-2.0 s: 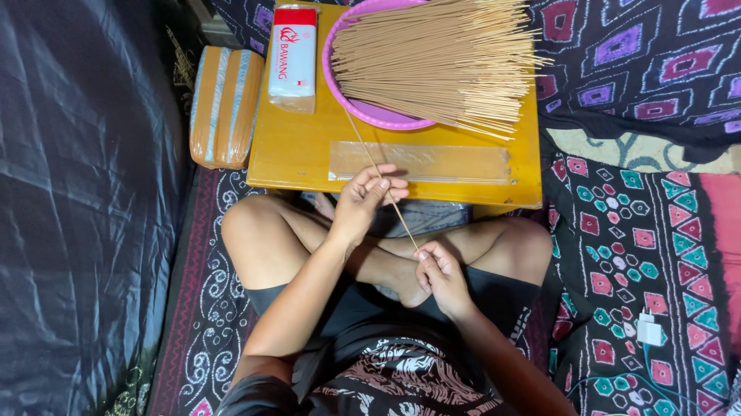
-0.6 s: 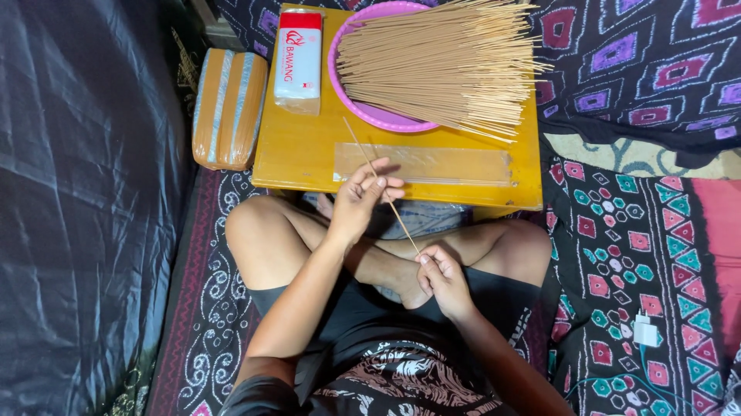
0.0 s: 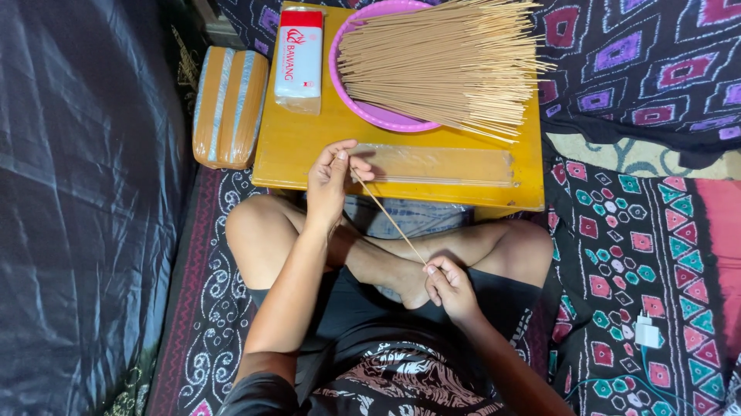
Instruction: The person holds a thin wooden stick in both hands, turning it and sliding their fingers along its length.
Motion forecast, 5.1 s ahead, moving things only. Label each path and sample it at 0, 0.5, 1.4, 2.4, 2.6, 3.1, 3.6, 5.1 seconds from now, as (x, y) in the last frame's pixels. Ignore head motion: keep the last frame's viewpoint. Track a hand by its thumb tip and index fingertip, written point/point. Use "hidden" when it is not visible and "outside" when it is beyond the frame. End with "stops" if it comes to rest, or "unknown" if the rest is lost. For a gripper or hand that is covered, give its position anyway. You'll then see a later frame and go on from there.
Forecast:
thin wooden stick: (383, 210) (382, 216) (396, 171) (510, 197) (516, 188) (519, 192) (516, 196) (506, 206)
left hand: (342, 152)/(354, 141) (331, 155)/(352, 152) (413, 213)/(425, 204) (432, 245)/(441, 258) (431, 247)/(440, 262) (430, 249)/(437, 267) (433, 256)/(434, 262) (424, 255)/(427, 255)
right hand: (433, 267)/(425, 268) (430, 270)/(423, 272) (425, 251)/(415, 251) (455, 230)/(446, 229) (463, 227)/(461, 217) (467, 228)/(466, 217) (469, 229)/(468, 221) (520, 194)/(537, 175)

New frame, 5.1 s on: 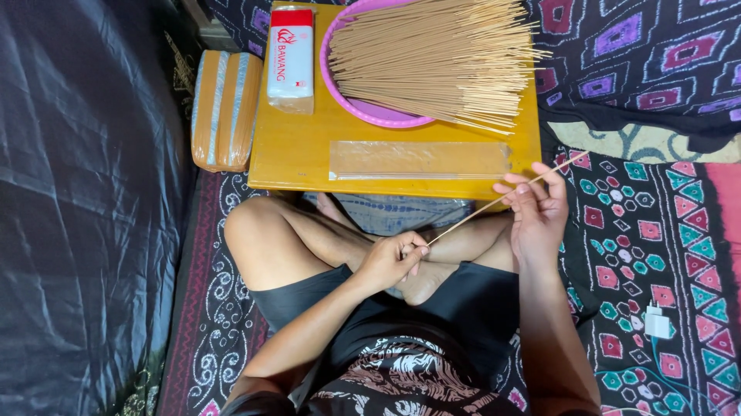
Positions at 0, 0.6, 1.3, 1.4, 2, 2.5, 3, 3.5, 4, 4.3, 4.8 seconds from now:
thin wooden stick: (506, 199) (495, 194) (502, 211) (502, 211) (501, 224) (508, 195) (508, 198) (498, 209) (496, 217) (499, 201) (488, 191)
left hand: (424, 251)/(428, 250) (428, 248)/(429, 249) (421, 258)/(421, 263) (422, 258)/(421, 263) (423, 258)/(424, 263) (429, 242)/(431, 247) (424, 241)/(426, 248) (415, 251)/(416, 257) (415, 255)/(414, 262) (424, 251)/(424, 260) (426, 248)/(426, 257)
right hand: (521, 185)/(537, 165) (459, 220)/(467, 207) (548, 187)/(561, 164) (548, 187)/(564, 163) (583, 190)/(580, 168) (445, 227)/(450, 216) (455, 222)/(458, 210) (508, 198)/(512, 190) (556, 191)/(562, 173) (462, 222)/(467, 208) (437, 234)/(439, 219)

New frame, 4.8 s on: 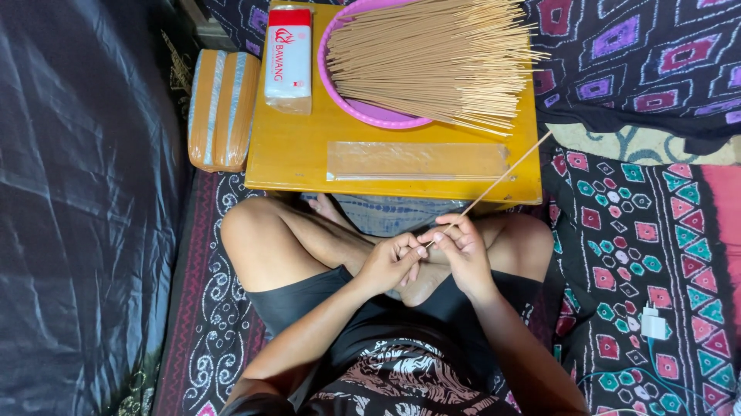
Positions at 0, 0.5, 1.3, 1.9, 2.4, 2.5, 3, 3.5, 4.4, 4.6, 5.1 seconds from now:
thin wooden stick: (486, 192) (494, 202) (495, 216) (497, 202) (493, 211) (493, 213) (497, 202) (497, 195) (488, 204) (487, 205) (498, 192)
right hand: (435, 234)/(437, 220) (466, 218)/(464, 208) (549, 186)/(550, 173) (446, 232)/(452, 214) (505, 198)/(507, 182) (519, 193)/(522, 177) (474, 211)/(475, 195) (510, 182)/(510, 167) (548, 162)/(545, 151) (556, 163)/(552, 152) (497, 189)/(491, 179)

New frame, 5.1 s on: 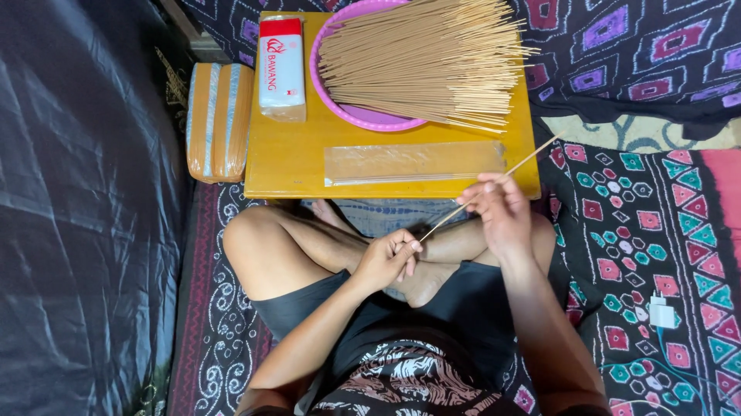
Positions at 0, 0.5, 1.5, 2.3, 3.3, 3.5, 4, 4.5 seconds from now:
thin wooden stick: (490, 187) (492, 185) (479, 190) (476, 202) (491, 169) (487, 190) (482, 182) (474, 214)
left hand: (416, 242)/(420, 251) (419, 244)/(419, 249) (418, 252)/(417, 256) (412, 259)/(410, 267) (426, 234)/(427, 246) (422, 247)/(423, 257) (421, 249)/(420, 259) (407, 270)/(405, 280)
right hand: (489, 184)/(482, 175) (482, 189)/(480, 175) (479, 188)/(477, 172) (524, 159)/(537, 139) (447, 211)/(459, 188) (487, 186)/(499, 165) (451, 213)/(456, 190) (536, 161)/(536, 144)

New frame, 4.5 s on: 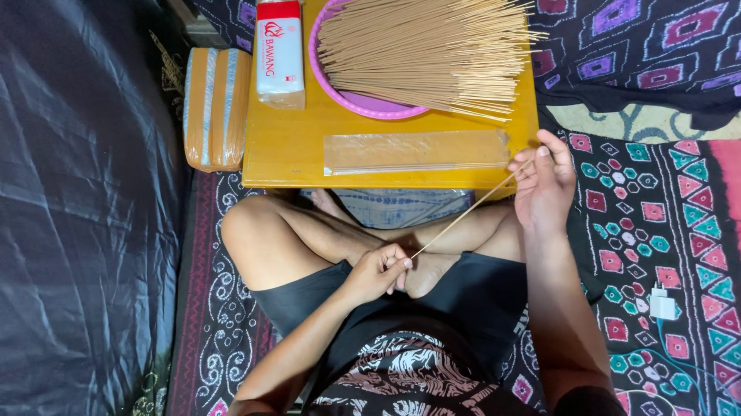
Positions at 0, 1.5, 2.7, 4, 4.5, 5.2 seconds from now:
thin wooden stick: (478, 203) (491, 186) (480, 176) (493, 178) (489, 180) (490, 192)
left hand: (408, 260)/(407, 270) (417, 239)/(421, 247) (415, 238)/(422, 247) (426, 235)/(430, 239) (421, 242)/(423, 249) (417, 248)/(418, 253)
right hand: (543, 150)/(543, 131) (495, 180)/(482, 167) (451, 201)/(444, 185) (455, 206)/(449, 196) (444, 211)/(437, 198) (495, 181)/(485, 166)

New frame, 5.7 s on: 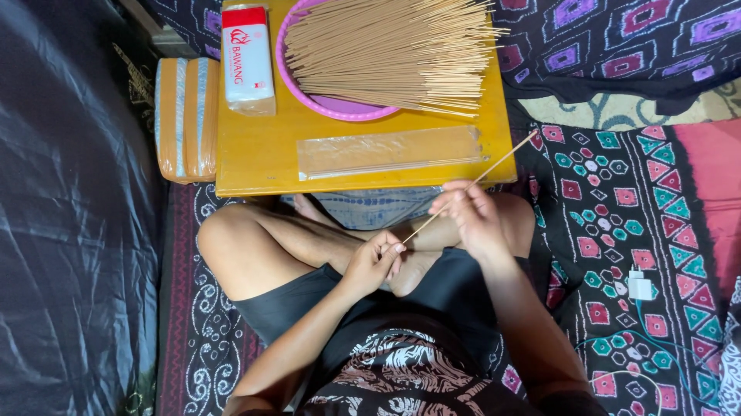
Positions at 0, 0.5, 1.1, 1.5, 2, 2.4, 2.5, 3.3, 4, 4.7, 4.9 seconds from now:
thin wooden stick: (469, 188) (370, 171) (323, 185) (332, 183) (335, 185) (341, 177) (341, 184) (344, 193) (348, 182) (343, 193) (344, 172)
left hand: (401, 245)/(402, 253) (396, 236)/(406, 221) (380, 218)/(390, 211) (365, 208)/(377, 203) (342, 188)/(346, 172) (364, 200)/(373, 188) (347, 188)/(355, 176) (358, 203)/(366, 192) (381, 215)/(389, 201) (321, 166)/(328, 151) (362, 191)/(368, 176)
right hand: (460, 191)/(447, 183) (399, 224)/(391, 240) (399, 233)/(389, 242) (403, 238)/(391, 248) (403, 244)/(388, 250) (403, 240)/(393, 243) (404, 244)/(394, 248) (406, 250)/(395, 254) (406, 245)/(396, 247) (403, 251)/(394, 251) (398, 238)/(390, 239)

